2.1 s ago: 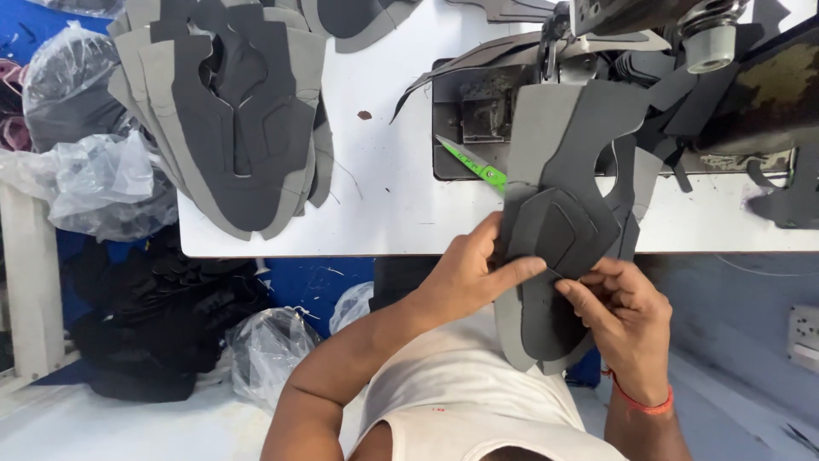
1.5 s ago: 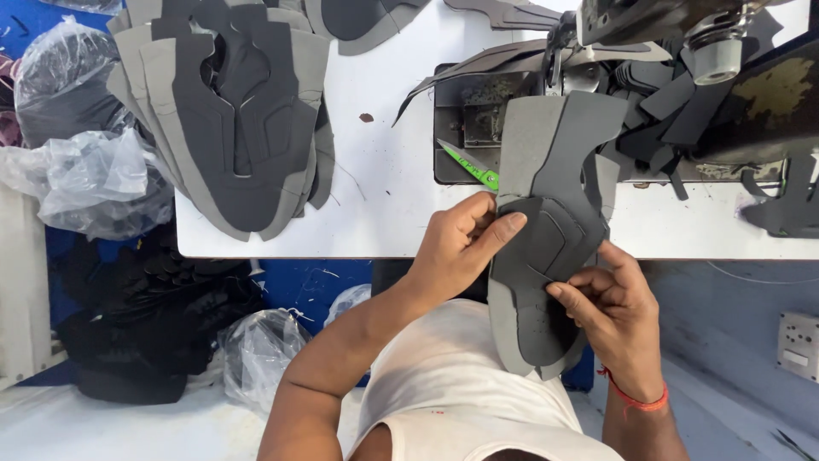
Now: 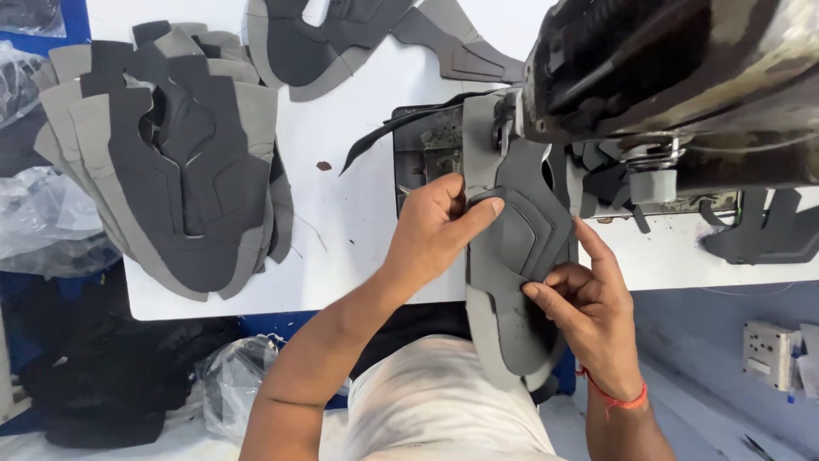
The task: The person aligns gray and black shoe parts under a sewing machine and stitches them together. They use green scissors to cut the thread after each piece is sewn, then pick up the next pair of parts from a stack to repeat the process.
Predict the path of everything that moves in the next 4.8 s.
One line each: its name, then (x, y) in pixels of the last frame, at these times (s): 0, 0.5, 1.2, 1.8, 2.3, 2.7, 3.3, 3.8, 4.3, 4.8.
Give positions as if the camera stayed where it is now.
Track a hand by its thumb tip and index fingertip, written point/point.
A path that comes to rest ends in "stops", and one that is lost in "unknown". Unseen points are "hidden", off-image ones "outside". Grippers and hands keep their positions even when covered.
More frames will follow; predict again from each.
gray and black shoe upper: (521, 237) (527, 197) (518, 165) (520, 160) (498, 162) (484, 161) (481, 186) (478, 178) (489, 177) (505, 188)
left hand: (496, 204)/(479, 217) (499, 157)/(481, 157) (497, 182)/(469, 133) (486, 177)/(468, 115) (490, 129)/(533, 88) (506, 166)/(489, 117) (490, 173)/(485, 118) (489, 159)/(491, 108) (489, 129)/(486, 84) (485, 135)/(486, 83)
right hand: (535, 290)/(574, 219) (540, 248)/(583, 172) (543, 212)/(581, 139) (540, 192)/(550, 201) (513, 183)/(531, 142) (518, 175)/(542, 136) (528, 169)/(531, 144) (531, 158)/(528, 153) (553, 312)/(476, 342) (508, 233)/(492, 233)

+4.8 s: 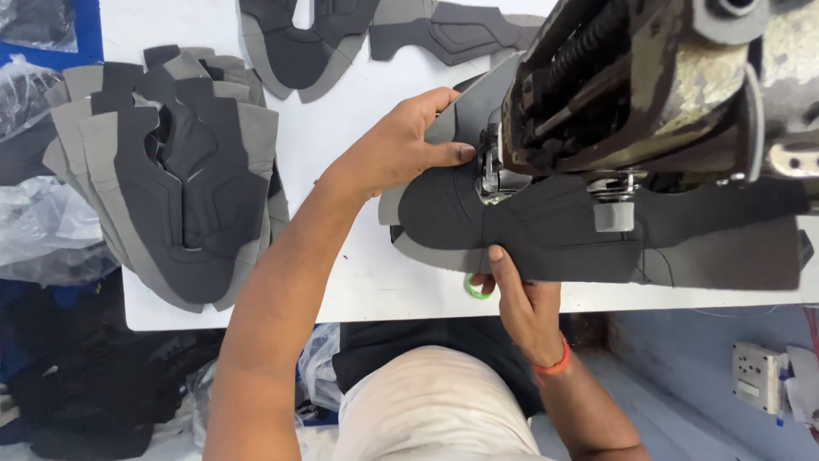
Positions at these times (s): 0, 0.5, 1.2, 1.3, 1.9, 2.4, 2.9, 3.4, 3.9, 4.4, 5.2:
green scissors: (476, 287) (476, 287) (476, 287) (476, 287) (448, 259) (424, 319) (351, 341) (391, 283) (447, 247) (477, 264) (477, 264)
gray and black shoe upper: (493, 211) (482, 194) (462, 166) (463, 163) (477, 179) (477, 179) (477, 179) (477, 179) (477, 179) (448, 157) (446, 148)
gray and black shoe upper: (461, 36) (461, 36) (461, 36) (461, 36) (370, 66) (251, 149) (308, 173) (314, 175) (284, 37) hidden hidden
left hand: (476, 158)/(478, 109) (462, 179)/(460, 132) (471, 177)/(444, 154) (471, 177)/(442, 157) (385, 68)/(361, 32) (228, 213)/(169, 165) (305, 250)/(270, 208) (313, 246)/(285, 206) (365, 131)/(352, 150) (466, 184)/(471, 187) (467, 159)/(477, 174)
right hand: (498, 250)/(483, 249) (567, 211)/(553, 219) (569, 171)/(564, 157) (573, 171)/(573, 159) (472, 297)/(486, 270) (447, 370)/(459, 356) (446, 383)/(385, 361) (403, 343)/(413, 335) (471, 283)/(482, 263) (555, 203)/(582, 174) (571, 157)/(564, 155)

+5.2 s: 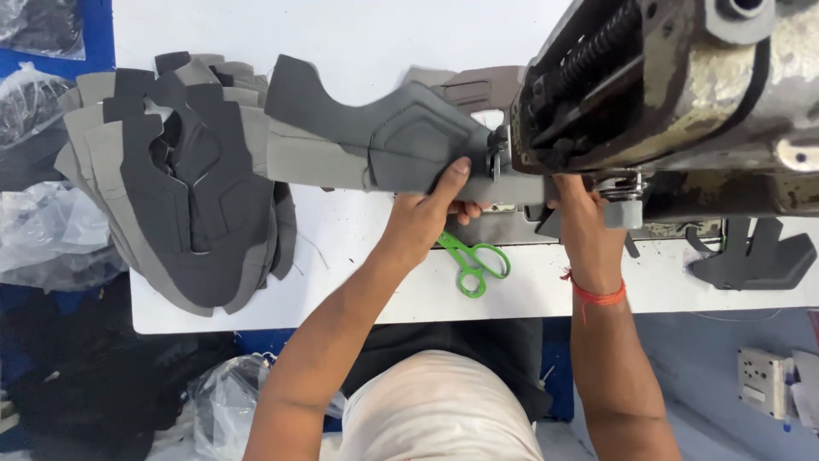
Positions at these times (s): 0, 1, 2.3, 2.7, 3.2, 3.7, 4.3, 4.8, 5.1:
gray and black shoe upper: (442, 147) (461, 165) stops
gray and black shoe upper: (189, 207) (189, 207) (191, 195) (202, 196) (202, 198) (314, 265) (525, 304) (511, 294) (512, 294)
small black overlay strip: hidden hidden (445, 246) (454, 246) (458, 241) (414, 318) (627, 322) (490, 333) (485, 329)
left hand: (464, 161)/(473, 176) (442, 317)/(431, 316) (175, 215)/(135, 217) (198, 216)/(143, 237) (179, 221)/(119, 235) (258, 338)/(228, 295) (475, 314)/(481, 296) (477, 328)/(476, 299) (483, 336)/(475, 302)
right hand: (565, 158)/(558, 157) (657, 103)/(663, 79) (480, 267)/(480, 254) (489, 266)/(490, 253) (492, 263)/(495, 251) (447, 343)/(439, 330) (632, 346)/(626, 331) (506, 359)/(503, 330) (499, 362)/(496, 332)

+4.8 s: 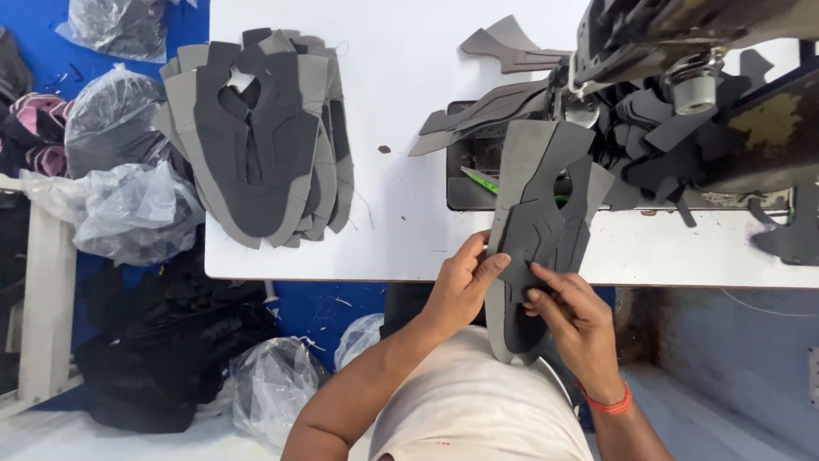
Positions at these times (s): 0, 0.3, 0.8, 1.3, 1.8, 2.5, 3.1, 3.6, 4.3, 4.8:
gray and black shoe upper: (540, 237) (541, 235) (543, 235) (526, 237) (527, 238) (536, 235) (551, 225) (553, 225) (528, 234) (531, 242)
small black overlay strip: (518, 269) (513, 263) (510, 263) (482, 274) (483, 278) (477, 265) (476, 259) (476, 260) (483, 266) (492, 281)
left hand: (504, 258)/(504, 237) (510, 265)/(504, 240) (510, 270)/(507, 245) (482, 262)/(482, 242) (487, 272)/(483, 251) (503, 273)/(501, 258) (507, 266)/(501, 249) (506, 268)/(501, 251) (510, 278)/(507, 257) (515, 293)/(511, 271)
right hand: (534, 297)/(531, 268) (526, 297)/(524, 267) (524, 296)/(520, 266) (542, 287)/(528, 262) (520, 289)/(527, 267) (582, 296)/(583, 264) (571, 291)/(596, 256) (571, 290)/(596, 254) (598, 276)/(628, 251) (537, 297)/(541, 273)

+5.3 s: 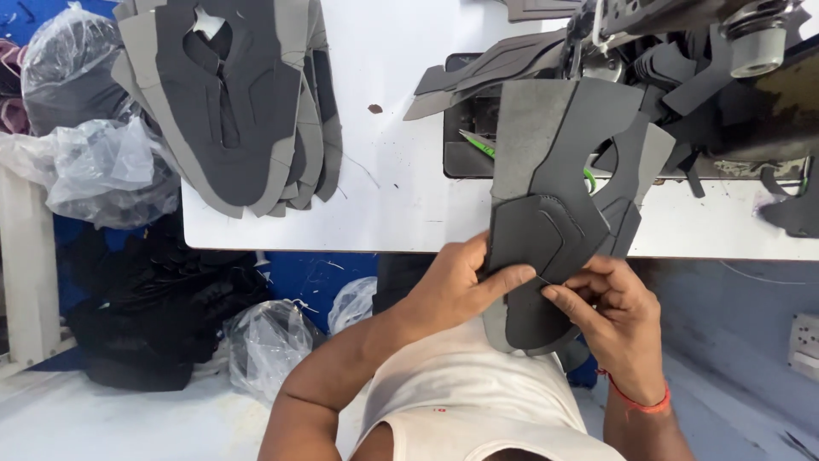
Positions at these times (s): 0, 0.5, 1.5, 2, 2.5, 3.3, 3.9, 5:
gray and black shoe upper: (561, 220) (565, 219) (569, 189) (572, 152) (577, 133) (579, 107) (534, 103) (523, 108)
small black overlay strip: (512, 260) (512, 259) (533, 217) (541, 173) (544, 142) (554, 96) (543, 90) hidden
left hand: (529, 275)/(525, 249) (526, 218)/(483, 227) (543, 156)/(520, 170) (551, 95)/(542, 108) (558, 90)/(524, 56) (544, 91)/(521, 31) (542, 34)/(576, 20) (541, 85)/(544, 13)
right hand: (556, 291)/(568, 266) (556, 290)/(572, 263) (581, 249)/(594, 219) (591, 201)/(607, 165) (595, 160)/(610, 126) (597, 116)/(617, 80) (562, 103)/(588, 82) (582, 91)/(596, 78)

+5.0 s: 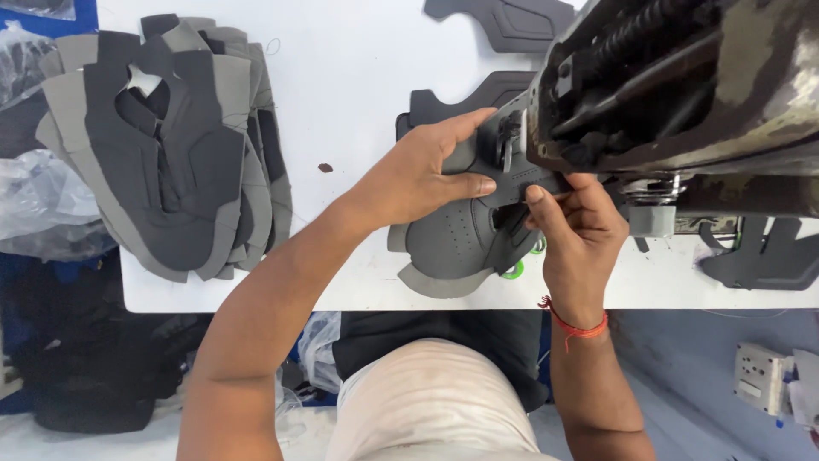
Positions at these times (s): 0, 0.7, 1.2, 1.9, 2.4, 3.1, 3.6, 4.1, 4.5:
green scissors: (518, 262) (518, 262) (518, 262) (518, 262) (518, 262) (518, 262) (471, 253) (458, 284) (438, 294)
gray and black shoe upper: (493, 90) (493, 90) (493, 90) (493, 90) (493, 90) (493, 90) (493, 90) (368, 119) (402, 72)
gray and black shoe upper: (480, 199) (498, 196) (506, 202) (504, 185) (494, 165) (505, 162) (510, 171) stops
left hand: (495, 191)/(497, 111) (504, 151)/(512, 73) (499, 147)/(515, 70) (485, 176)/(465, 119) (484, 166)/(459, 113) (439, 151)/(447, 128) (441, 95)/(435, 60) (389, 171)/(362, 166) (342, 193)/(326, 183)
right hand: (536, 191)/(550, 177) (495, 324)/(440, 327) (512, 238)/(496, 240) (542, 227)/(584, 181) (547, 202)/(569, 169) (581, 242)/(556, 237) (512, 277)/(535, 257) (498, 309)/(510, 304) (465, 309)/(492, 307)

